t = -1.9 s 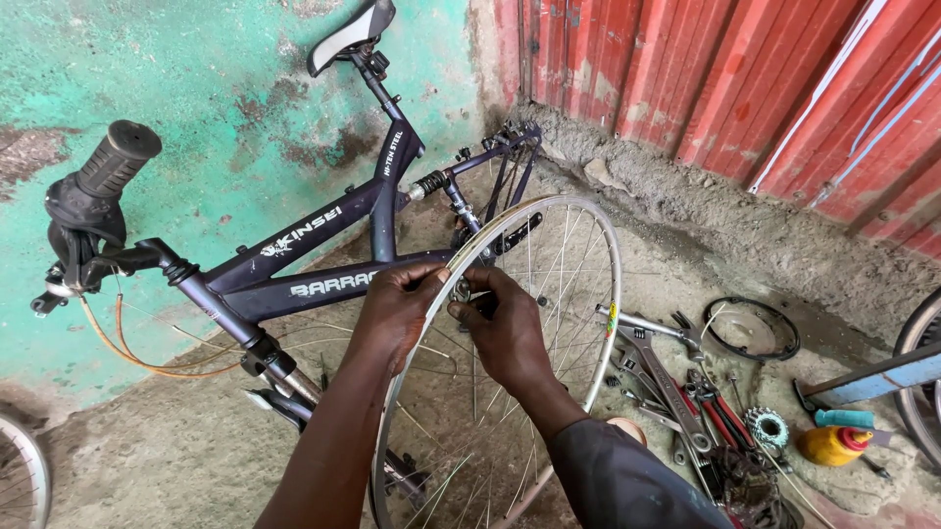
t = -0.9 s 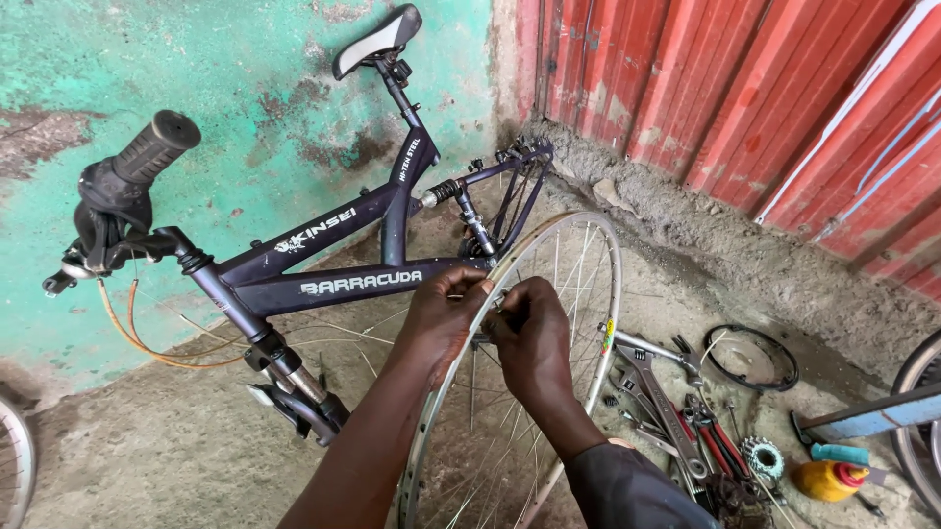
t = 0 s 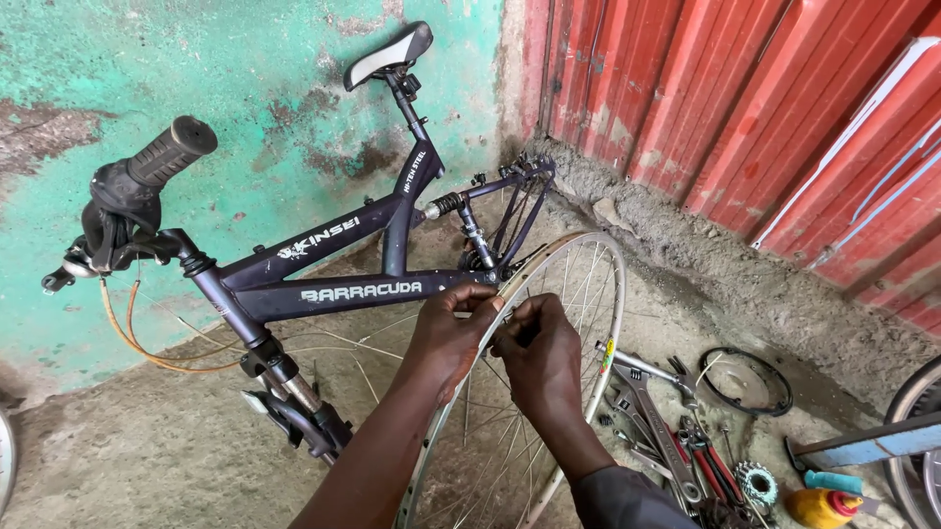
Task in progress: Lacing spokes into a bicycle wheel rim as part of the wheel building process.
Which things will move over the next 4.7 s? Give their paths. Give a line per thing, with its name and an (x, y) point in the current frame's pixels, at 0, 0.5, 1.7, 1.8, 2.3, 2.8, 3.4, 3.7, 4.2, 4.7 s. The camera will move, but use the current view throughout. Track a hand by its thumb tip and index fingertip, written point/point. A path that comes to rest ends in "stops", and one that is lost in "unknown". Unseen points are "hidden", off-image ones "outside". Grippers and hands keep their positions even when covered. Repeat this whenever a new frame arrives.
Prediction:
left hand: (500, 296)/(499, 291) (498, 298)/(488, 289) (496, 295)/(488, 303) (505, 294)/(494, 303) (492, 293)/(482, 305) (495, 295)/(491, 292) (512, 303)/(501, 298) (498, 295)/(494, 290) (507, 300)/(497, 308) (500, 298)/(483, 286)

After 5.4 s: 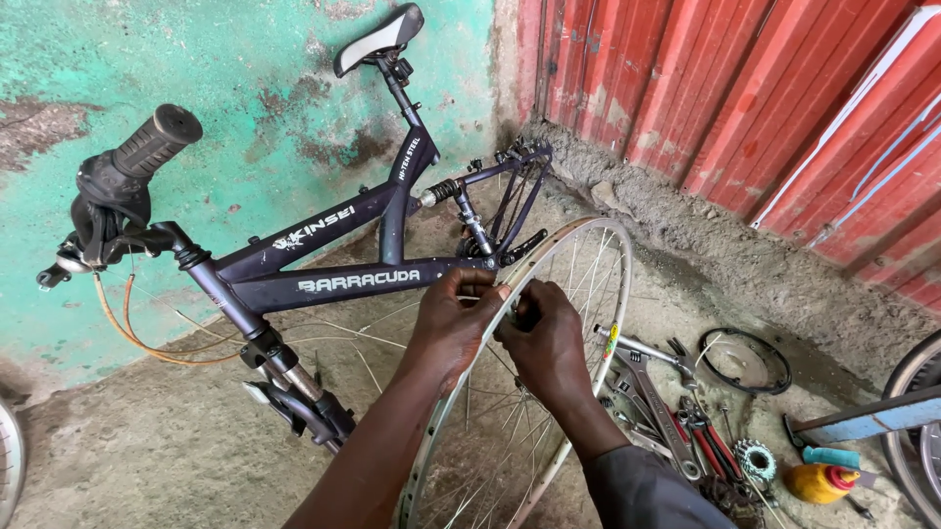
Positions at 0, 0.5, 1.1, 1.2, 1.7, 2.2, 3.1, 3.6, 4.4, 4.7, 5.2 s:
left hand: (505, 286)/(489, 279) (498, 281)/(488, 282) (496, 279)/(482, 272) (491, 277)/(479, 269) (487, 282)/(484, 268) (465, 274)/(478, 274) (494, 284)/(499, 278) stops
right hand: (500, 315)/(519, 311) (493, 320)/(515, 317) (486, 317)/(497, 294) (486, 321)/(496, 293) (496, 310)/(504, 304) (503, 319)/(521, 315) (487, 322)/(528, 304) (494, 321)/(522, 300) (497, 316)/(516, 304) (492, 311)/(510, 300) (498, 321)/(523, 321)

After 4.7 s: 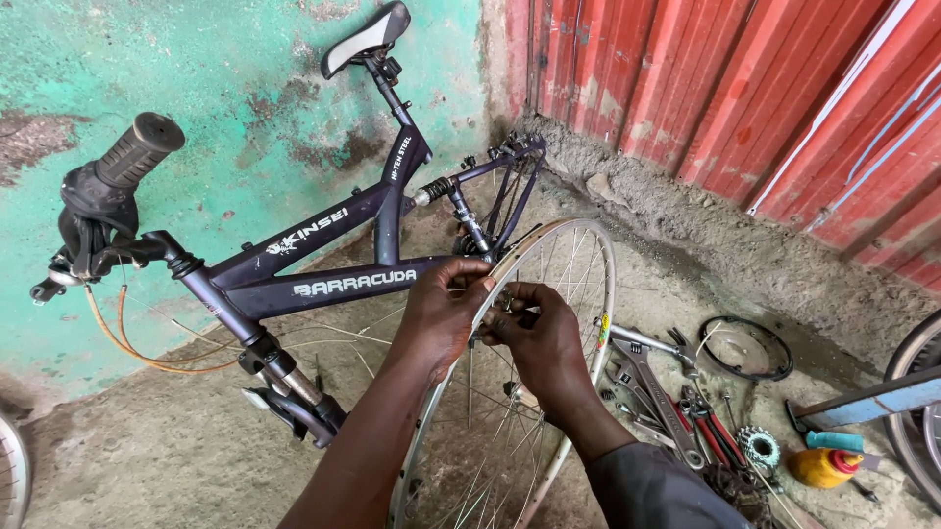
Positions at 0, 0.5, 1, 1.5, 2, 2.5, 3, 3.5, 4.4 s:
left hand: (489, 278)/(488, 269) (494, 284)/(491, 276) (479, 276)/(476, 271) (506, 287)/(506, 289) (486, 279)/(487, 277) (493, 284)/(493, 281) (476, 278)/(477, 274) (490, 281)/(493, 279) (481, 279)/(484, 278)
right hand: (485, 309)/(503, 297) (491, 318)/(517, 317) (496, 309)/(502, 301) (497, 307)/(518, 307) (501, 310)/(509, 306) (491, 308)/(513, 296) (487, 307)/(492, 308) (484, 314)/(499, 301) (484, 313)/(496, 309)

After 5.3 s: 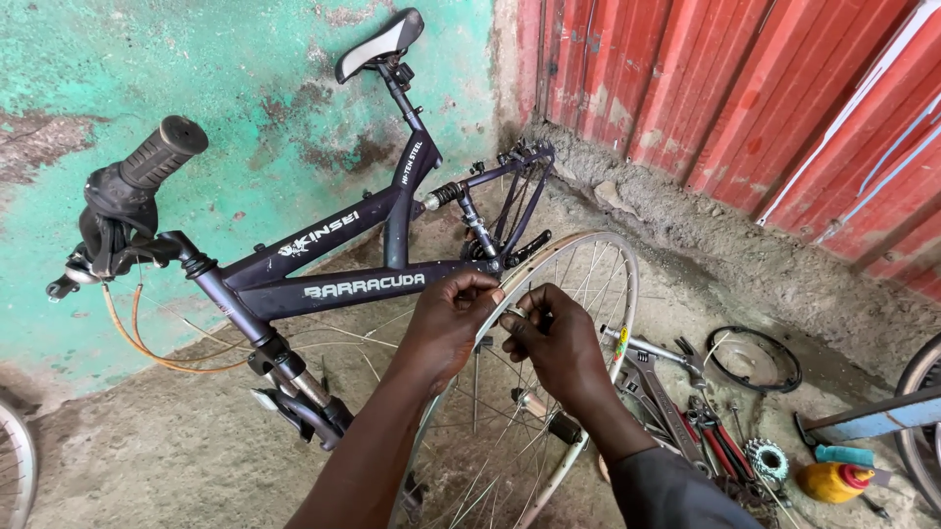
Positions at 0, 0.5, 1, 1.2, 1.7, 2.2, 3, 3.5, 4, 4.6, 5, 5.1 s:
silver spoked bicycle wheel: (520, 400) (532, 401) (530, 398) (522, 400) (514, 400) (521, 381) (509, 388) stops
small metal spoke wrench: (516, 312) (561, 296) (514, 326) (508, 328) (503, 317) (510, 311) (486, 318) (497, 316) (511, 313) (516, 316) (507, 310) (504, 310)
left hand: (498, 289)/(502, 284) (503, 307)/(522, 301) (488, 299)/(496, 311) (472, 301)/(484, 311) (481, 293)/(495, 307) (499, 288)/(516, 301) (473, 284)/(480, 278) (480, 285)/(483, 280) (495, 290)/(497, 282) (497, 292)/(486, 287) (491, 288)/(481, 283) (489, 288)/(483, 285)
right hand: (506, 319)/(517, 316) (544, 298)/(559, 304) (501, 332)/(512, 334) (494, 330)/(502, 337) (509, 322)/(504, 324) (505, 324)/(510, 323) (490, 326)/(488, 318) (486, 329)/(509, 309) (498, 330)/(516, 308) (498, 316)/(522, 304) (501, 324)/(512, 312) (501, 323)/(510, 314)

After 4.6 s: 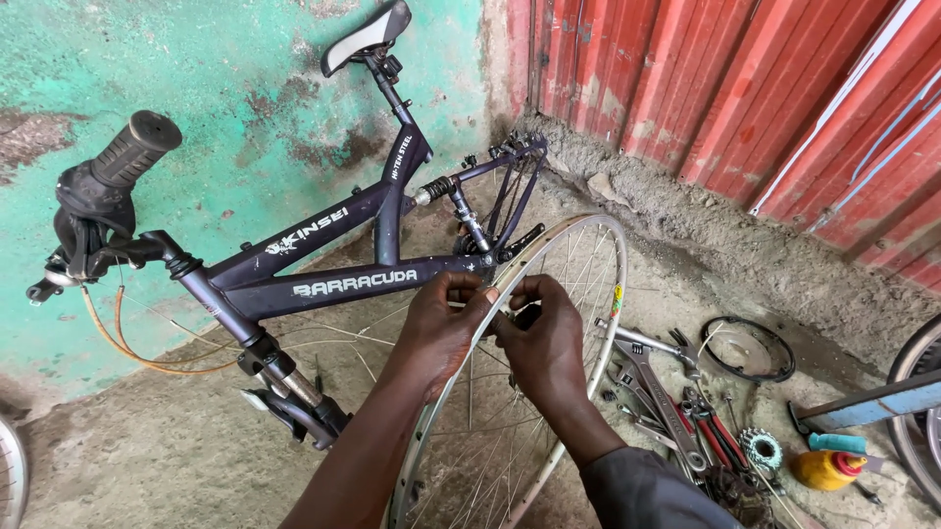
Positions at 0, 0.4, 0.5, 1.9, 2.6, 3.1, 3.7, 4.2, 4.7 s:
small metal spoke wrench: (506, 310) (496, 304) (493, 304) (504, 312) (482, 312) (506, 310) (488, 311) (503, 313) (496, 305)
left hand: (487, 286)/(476, 281) (480, 282)/(470, 277) (477, 282)/(472, 280) (494, 285)/(495, 293) (480, 282)/(478, 285) (490, 288)/(480, 286) (482, 285)/(480, 286) (492, 285)/(484, 281) (487, 287)/(486, 276)
right hand: (487, 310)/(512, 298) (490, 319)/(501, 306) (490, 317)/(499, 308) (482, 324)/(515, 302) (485, 319)/(491, 311) (492, 319)/(508, 311) (480, 320)/(496, 315) (494, 322)/(511, 315) (493, 310)/(504, 308)

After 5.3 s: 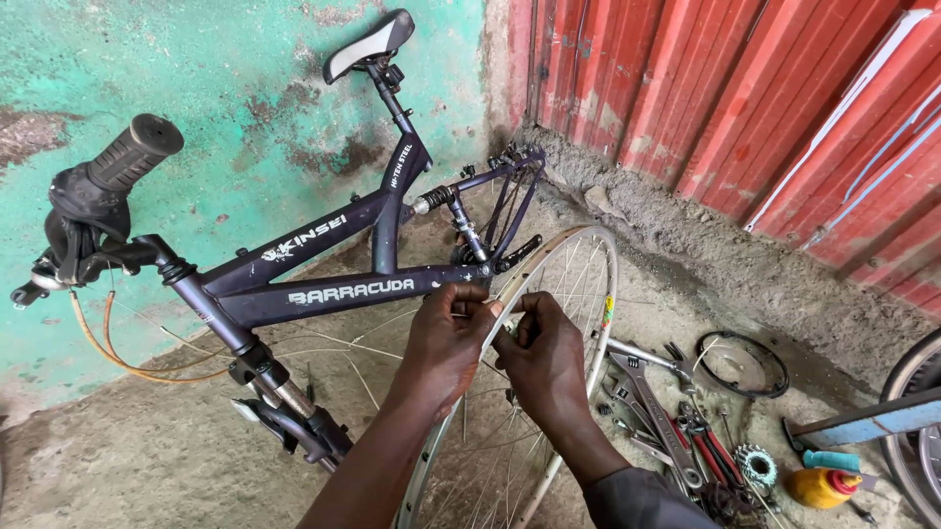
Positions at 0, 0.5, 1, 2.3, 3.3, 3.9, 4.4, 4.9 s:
small metal spoke wrench: (509, 325) (491, 314) (519, 309) (482, 323) (517, 330) (505, 319) stops
left hand: (491, 303)/(481, 296) (474, 294)/(473, 280) (443, 299)/(459, 281) (474, 296)/(477, 283) (508, 306)/(508, 300) (492, 296)/(496, 292) (493, 295)/(494, 290) (494, 300)/(493, 308)
right hand: (490, 324)/(507, 325) (494, 325)/(489, 320) (514, 323)/(524, 325) (483, 339)/(479, 308) (502, 327)/(526, 341) (495, 328)/(501, 324) (484, 332)/(516, 308) (489, 334)/(517, 296)

